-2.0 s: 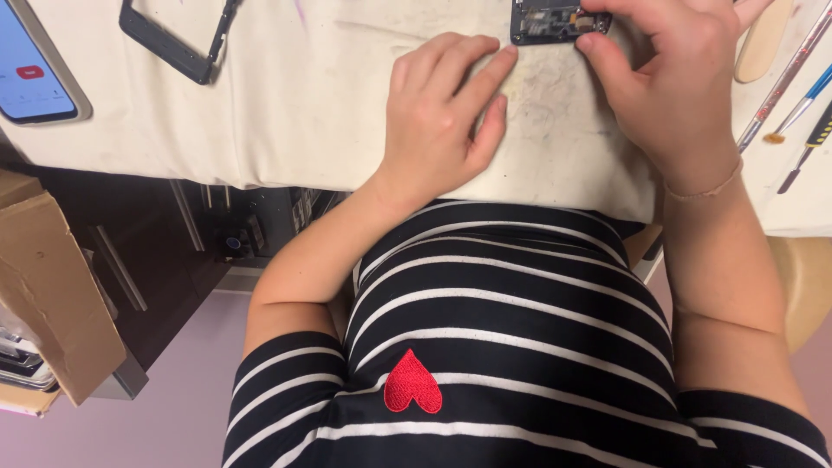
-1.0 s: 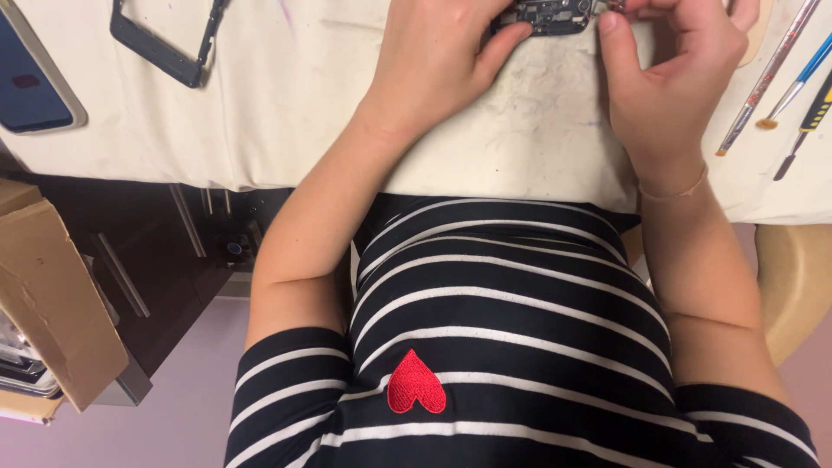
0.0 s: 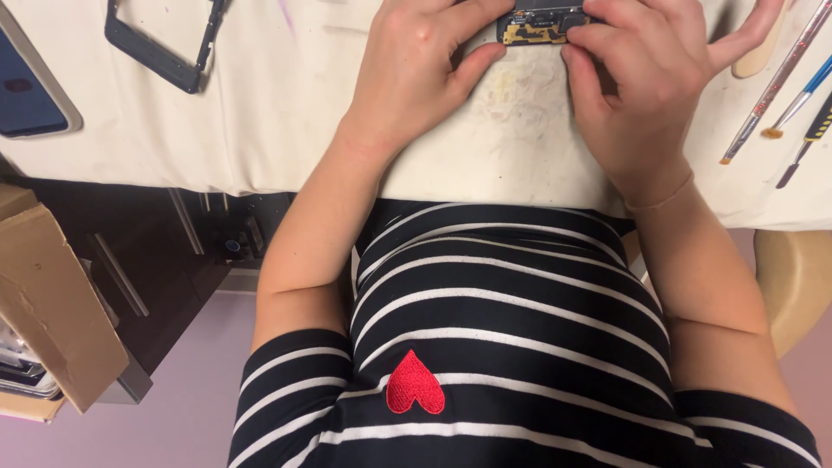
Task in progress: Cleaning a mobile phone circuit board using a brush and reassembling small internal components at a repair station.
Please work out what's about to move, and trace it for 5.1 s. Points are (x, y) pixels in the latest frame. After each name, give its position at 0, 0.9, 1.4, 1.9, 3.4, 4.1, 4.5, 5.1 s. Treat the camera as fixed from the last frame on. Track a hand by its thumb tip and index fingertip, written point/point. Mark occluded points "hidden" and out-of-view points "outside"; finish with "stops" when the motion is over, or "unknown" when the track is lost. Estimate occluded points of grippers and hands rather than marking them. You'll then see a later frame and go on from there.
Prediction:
left hand: (501, 43)/(510, 2) (508, 33)/outside (518, 21)/(529, 19) (539, 17)/(534, 16) (490, 44)/(512, 5) (504, 29)/(510, 13) (496, 36)/(510, 6) (503, 31)/(512, 14)
right hand: (573, 32)/(574, 45) (567, 28)/(560, 19) (579, 17)/(585, 31) (585, 19)/(579, 11) (585, 21)/(581, 5) (584, 16)/(577, 7) (587, 14)/(576, 2) (586, 17)/(578, 9)

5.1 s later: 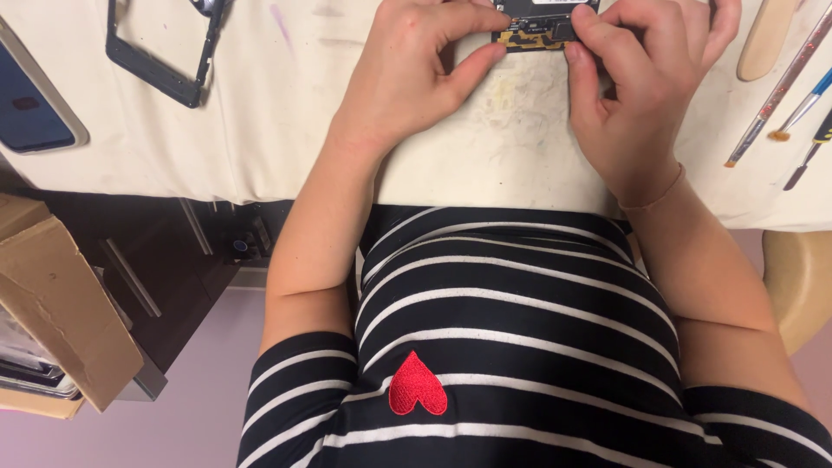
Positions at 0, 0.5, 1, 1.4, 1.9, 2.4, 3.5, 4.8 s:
opened smartphone chassis: (541, 16) (541, 16) (541, 16) (541, 16) (541, 16) (541, 16) outside outside
left hand: (499, 46)/(508, 29) (499, 47)/(506, 26) outside outside outside outside outside outside
right hand: (583, 30)/(574, 22) (580, 32)/(591, 9) outside outside outside outside outside outside

